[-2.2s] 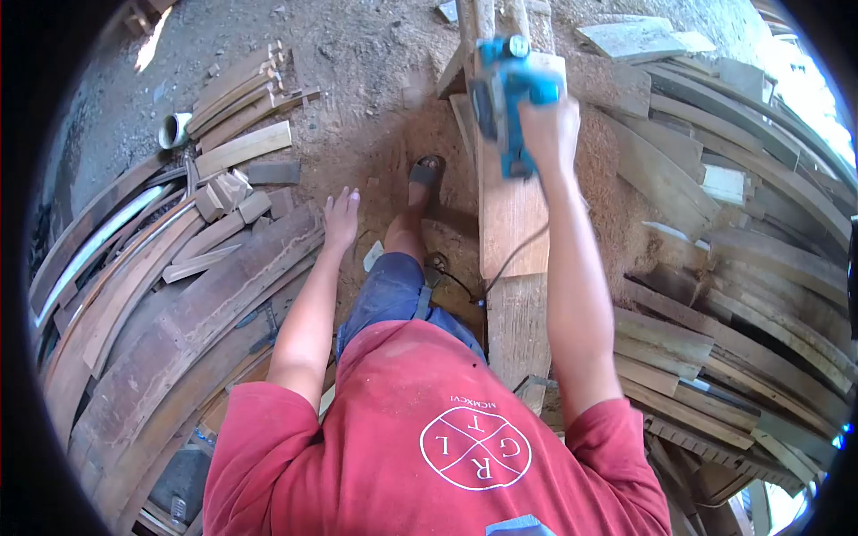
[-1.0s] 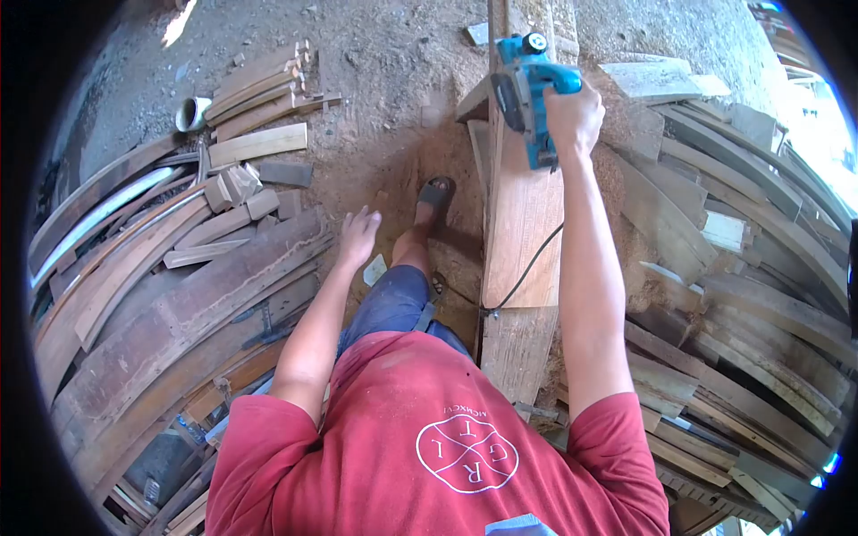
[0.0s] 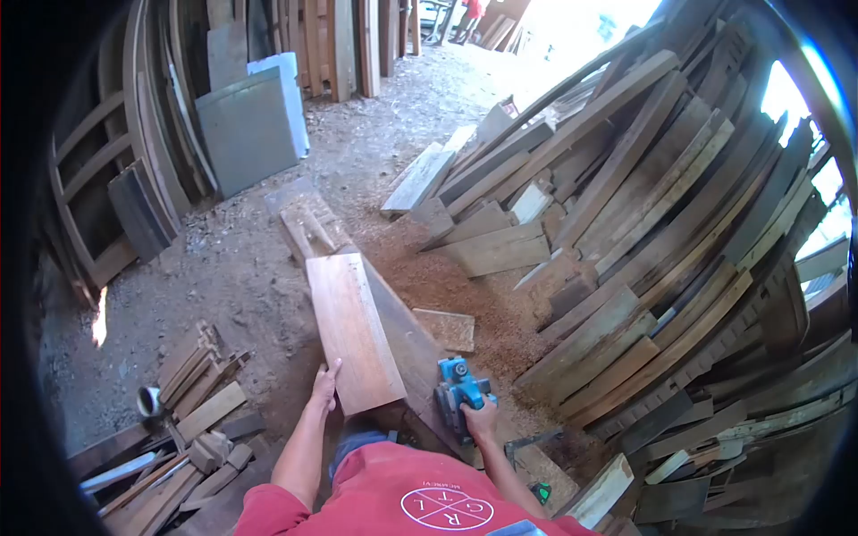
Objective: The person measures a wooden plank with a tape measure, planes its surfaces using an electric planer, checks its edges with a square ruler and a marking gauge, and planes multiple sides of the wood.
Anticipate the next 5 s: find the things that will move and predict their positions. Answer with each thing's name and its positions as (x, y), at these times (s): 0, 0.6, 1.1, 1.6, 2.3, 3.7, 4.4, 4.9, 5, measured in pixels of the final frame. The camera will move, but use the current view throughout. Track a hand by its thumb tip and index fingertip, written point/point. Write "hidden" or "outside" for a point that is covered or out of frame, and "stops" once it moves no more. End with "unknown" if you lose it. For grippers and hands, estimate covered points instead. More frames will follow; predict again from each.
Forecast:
teal electric planer: (460, 394) (462, 394) (462, 394) (462, 394) (462, 394) (462, 394) (462, 394) (466, 405) (472, 408)
wide pale wooden plank: (354, 331) (350, 360) (372, 337) (327, 267) (320, 270) (303, 258) (348, 316) (365, 338) (370, 331)
left hand: (341, 358)/(343, 359) (357, 377)/(336, 369) (357, 317)/(354, 323) (364, 348)/(346, 294) (311, 240)/(318, 252) (303, 236)/(329, 254) (330, 313)/(312, 307) (344, 340)/(331, 333) (347, 332)/(333, 326)
right hand: (461, 402)/(472, 396) (404, 410)/(416, 373) (379, 395)/(394, 364) (324, 315)/(353, 275) (377, 368)/(391, 334) (303, 297)/(329, 279) (420, 374)/(440, 353) (477, 397)/(478, 407) (484, 403)/(485, 413)

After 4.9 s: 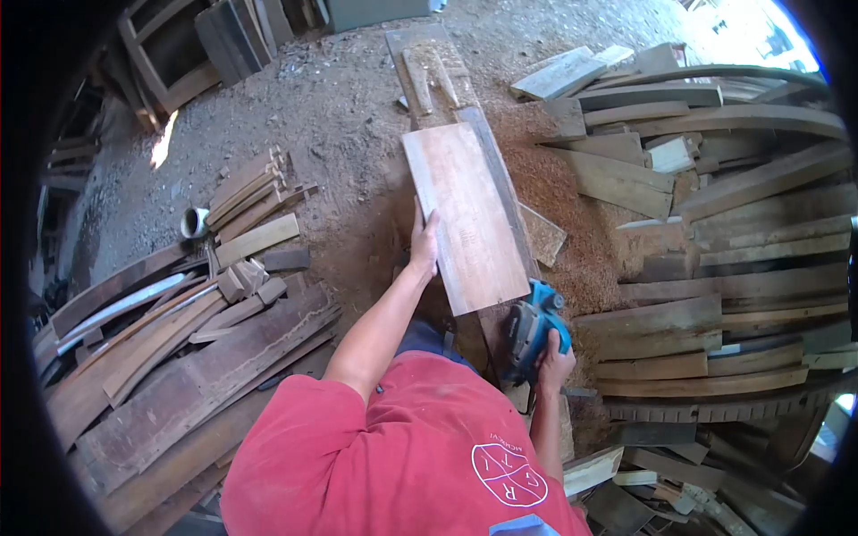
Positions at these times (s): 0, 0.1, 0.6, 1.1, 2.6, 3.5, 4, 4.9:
teal electric planer: (536, 331) (541, 339) (501, 320) (488, 292) (450, 165) (430, 94) (505, 281) (495, 217)
wide pale wooden plank: (465, 214) (474, 209) (478, 193) (471, 185) stops
black power cord: hidden hidden hidden hidden (488, 315) (463, 234) (504, 356) (503, 315)
left hand: (440, 207)/(424, 194) (447, 200)/(430, 187) (453, 185)/(433, 171) (438, 248)/(436, 229) (461, 353)/(471, 346) (434, 291)/(446, 290) (430, 298)/(437, 298) (499, 203)/(482, 184)
right hand: (552, 329)/(546, 339) (557, 340)/(550, 350) (507, 338)/(518, 334) (497, 308)/(507, 280) (459, 165)/(466, 144) (433, 78)/(446, 77) (516, 302)/(525, 276) (499, 240)/(510, 214)

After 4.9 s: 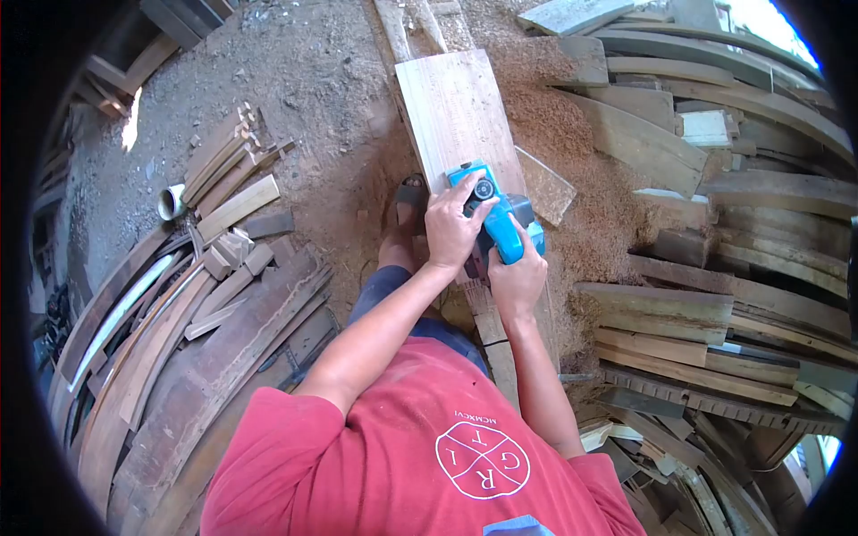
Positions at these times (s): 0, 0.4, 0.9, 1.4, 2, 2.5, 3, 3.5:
teal electric planer: (493, 218) (463, 156) (432, 54) (524, 281) (487, 149) (453, 42) (539, 305) (530, 359)
wide pale wooden plank: (459, 145) (464, 157) (464, 162) (468, 162) (463, 159) (468, 156) (468, 164) (473, 172)
left hand: (498, 202)/(477, 172) (419, 162)/(413, 142) (427, 167)/(417, 146) (429, 144)/(408, 128) (424, 146)/(409, 129) (429, 148)/(408, 131) (424, 143)/(409, 134) (469, 233)/(428, 202)
right hand: (497, 246)/(512, 213) (477, 167)/(489, 139) (443, 40)/(459, 37) (535, 305)/(548, 279) (502, 159)/(513, 134) (461, 32)/(481, 27) (534, 325)/(542, 321) (522, 368)/(530, 367)

